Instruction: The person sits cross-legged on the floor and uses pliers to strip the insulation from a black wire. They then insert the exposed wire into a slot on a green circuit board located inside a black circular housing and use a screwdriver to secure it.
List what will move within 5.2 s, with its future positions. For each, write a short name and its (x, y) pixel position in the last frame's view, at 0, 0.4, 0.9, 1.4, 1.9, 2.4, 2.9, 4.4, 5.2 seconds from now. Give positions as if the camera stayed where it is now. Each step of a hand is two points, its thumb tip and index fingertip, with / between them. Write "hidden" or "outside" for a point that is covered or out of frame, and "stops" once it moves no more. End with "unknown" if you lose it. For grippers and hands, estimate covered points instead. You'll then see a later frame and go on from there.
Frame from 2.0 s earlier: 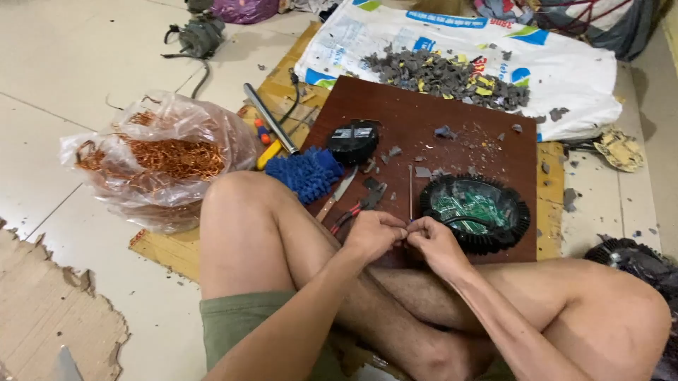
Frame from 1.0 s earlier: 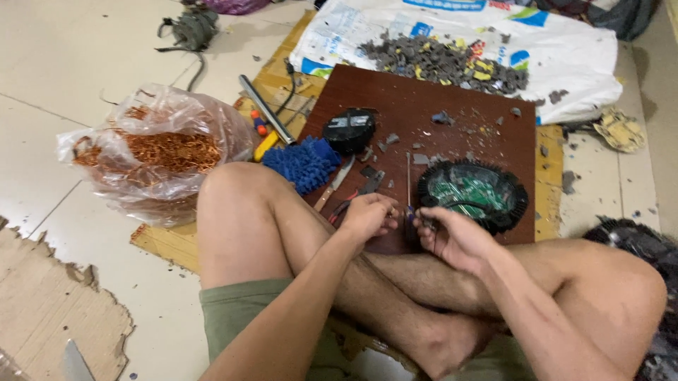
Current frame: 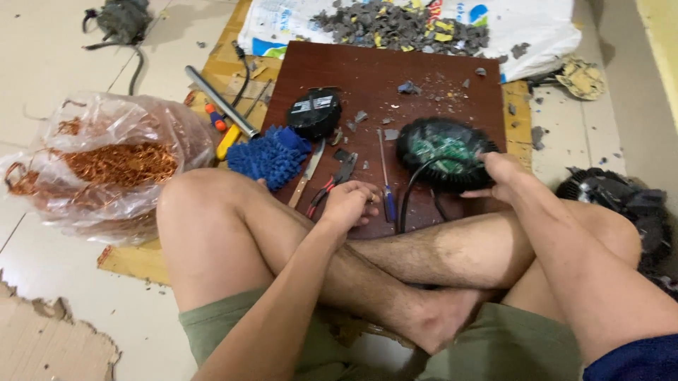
black finned housing with green circuit board: (447, 155) (457, 124) (457, 124) (457, 124) (457, 124) (466, 112) stops
blue-handled screwdriver: (386, 177) (386, 177) (386, 177) (386, 177) (379, 182) (373, 173) (373, 173) (370, 175) (382, 181)
tiny copper-colored component: (375, 198) (376, 195) (390, 207) (400, 211) (418, 190) hidden hidden hidden (441, 177)
left hand: (371, 197)/(375, 191) (370, 202)/(372, 188) (389, 208)/(385, 200) (397, 210)/(394, 203) (395, 225)/(380, 213) (344, 212)/(334, 198) (347, 208)/(339, 196) (380, 225)/(373, 216) (374, 213)/(366, 199)
right hand: (479, 154)/(489, 161) (458, 151)/(464, 149) (391, 212)/(389, 209) (400, 209)/(392, 203) (419, 185)/(414, 180) (475, 156)/(469, 156) (432, 176)/(431, 174) (435, 182)/(431, 177) (443, 179)/(442, 170)

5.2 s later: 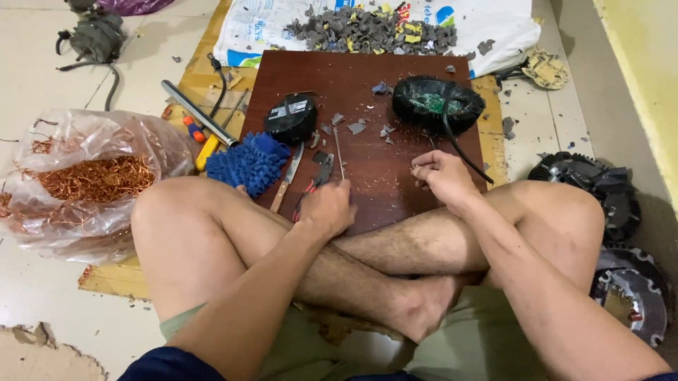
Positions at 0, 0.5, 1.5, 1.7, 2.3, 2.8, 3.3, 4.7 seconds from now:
red and black pliers: (317, 182) (318, 178) (374, 181) (367, 182) (369, 175) (380, 173) stops
blue-handled screwdriver: (341, 169) (353, 158) stops
tiny copper-colored component: (414, 169) (415, 174) (429, 163) (427, 157) (426, 161) (415, 167) (409, 173) (410, 175)
left hand: (352, 209)/(344, 196) (330, 194)/(306, 196) (358, 208)/(357, 176) (357, 204)/(348, 183) (367, 188)/(355, 172) (377, 191)/(365, 157) (374, 190)/(363, 162) (381, 193)/(363, 166)
right hand: (416, 171)/(415, 162) (417, 162)/(413, 163) (429, 162)/(427, 157) (432, 151)/(429, 151) (433, 151)/(430, 154) (418, 159)/(429, 162) (414, 166)/(424, 167) (411, 170)/(423, 171)

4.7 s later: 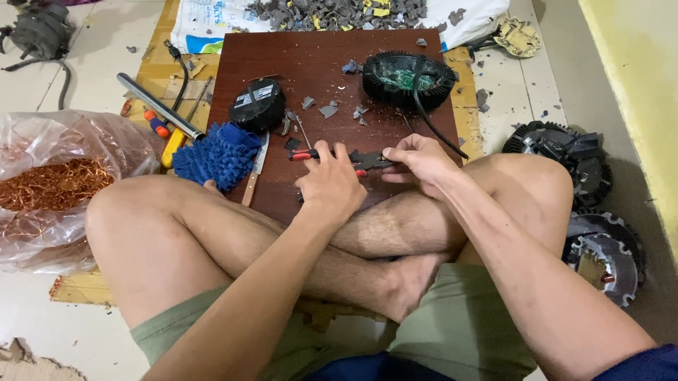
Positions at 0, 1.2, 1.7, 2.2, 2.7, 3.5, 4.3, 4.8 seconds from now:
red and black pliers: (353, 162) (354, 180) (340, 134) (346, 130) (333, 136) (350, 132) (343, 168) (338, 160)
tiny copper-colored component: (382, 157) (378, 163) hidden hidden hidden hidden (368, 148) (380, 136)
left hand: (353, 177)/(333, 150) (350, 182)/(338, 181) (358, 153)/(355, 161) (358, 152)/(350, 154) (353, 156)/(340, 153) (355, 159)/(347, 159) (341, 179)/(331, 178) (348, 180)/(348, 185)
right hand: (383, 152)/(395, 152) (375, 142)/(388, 153) (333, 197)/(339, 171) (329, 187)/(347, 171) (326, 181)/(340, 161) (297, 205)/(310, 175) (368, 151)/(368, 145) (374, 141)/(378, 137)

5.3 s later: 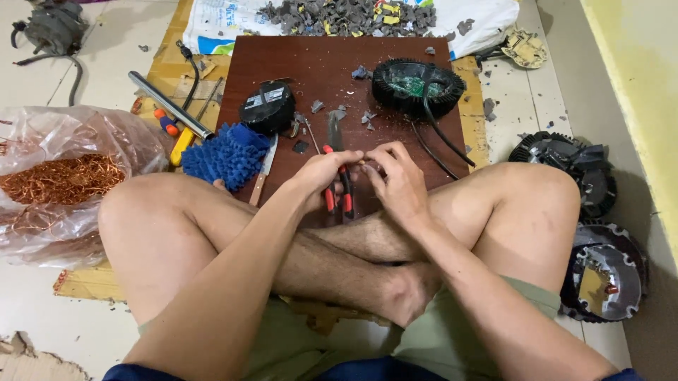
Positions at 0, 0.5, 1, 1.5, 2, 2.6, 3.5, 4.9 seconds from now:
red and black pliers: (338, 164) (340, 156) (342, 162) (350, 175) (343, 173) (347, 170) (344, 151) (339, 165)
tiny copper-colored component: (362, 160) (364, 166) (380, 148) (382, 148) (372, 163) (372, 165) hidden hidden
left hand: (363, 151)/(362, 165) (366, 168)/(364, 171) (340, 178)/(341, 170) (342, 186)/(336, 179) (334, 176)/(331, 167) (339, 178)/(337, 168) (371, 162)/(366, 172) (340, 175)/(330, 176)
right hand: (367, 170)/(366, 158) (367, 167)/(361, 160) (382, 149)/(381, 145) (385, 151)/(385, 144) (374, 158)/(381, 153) (371, 162)/(379, 155) (336, 207)/(346, 167) (363, 160)/(363, 157)

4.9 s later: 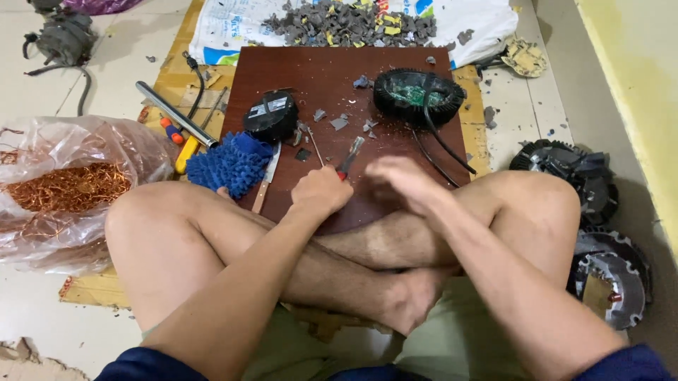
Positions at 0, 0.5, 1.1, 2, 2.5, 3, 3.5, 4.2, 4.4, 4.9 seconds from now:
red and black pliers: (342, 173) (355, 179) (349, 182) (344, 179) (339, 177) (333, 171) (338, 173) (343, 177) (347, 175) (348, 178)
tiny copper-colored component: hidden (371, 160) (377, 157) (378, 153) (374, 157) (374, 166) (383, 154) (373, 168) (370, 170) (369, 174)
left hand: (342, 183)/(332, 183) (359, 191)/(348, 191) (346, 193)/(338, 193) (343, 191)/(332, 184) (332, 190)/(324, 179) (321, 171)/(322, 165) (329, 187)/(324, 177) (332, 179)/(329, 172) (337, 179)/(336, 173) (338, 180)/(337, 176)
right hand: (366, 168)/(365, 165) (370, 161)/(370, 158) (376, 158)/(375, 157) (377, 159)/(373, 154) (374, 160)/(372, 157) (373, 160)/(375, 172) (389, 148)/(390, 156) (375, 162)/(383, 161) (372, 168)/(380, 163) (371, 171)/(378, 167)

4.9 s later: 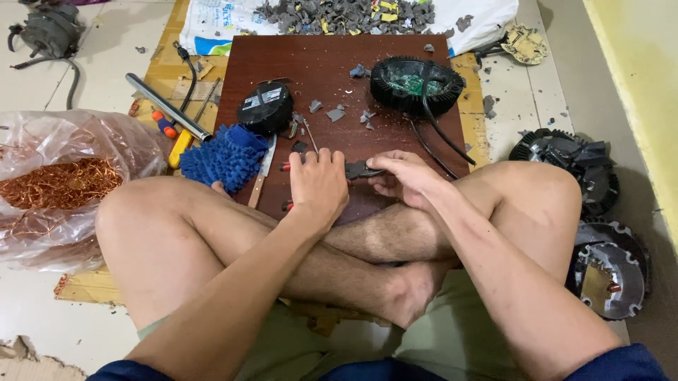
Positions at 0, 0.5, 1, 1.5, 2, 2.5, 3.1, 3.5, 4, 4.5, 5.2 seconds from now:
black finned housing with green circuit board: (416, 87) (416, 87) (416, 87) (416, 87) (411, 85) (404, 103) (380, 146) stops
red and black pliers: (344, 170) (338, 158) (351, 146) (356, 145) (314, 158) (329, 162) (350, 168) (355, 167) (292, 167) (292, 176) (292, 176)
tiny copper-colored component: (366, 166) hidden hidden hidden hidden hidden (367, 145) (374, 146) (365, 157) (375, 154) (357, 170)
left hand: (334, 173)/(333, 169) (337, 171)/(329, 166) (359, 165)/(353, 161) (363, 155)/(351, 165) (320, 163)/(308, 170) (335, 169)/(324, 173) (363, 179)/(345, 181) (371, 181)/(351, 181) (301, 168)/(282, 177) (342, 183)/(353, 177) (360, 178)/(357, 169)
right hand: (368, 163)/(375, 158) (357, 191)/(359, 164) (328, 198)/(352, 162) (318, 197)/(338, 176) (398, 118)/(397, 89) (409, 134)/(403, 129) (369, 145)/(367, 152) (375, 145)/(374, 151) (369, 162)/(373, 159) (374, 158)/(377, 158) (362, 171)/(356, 168)

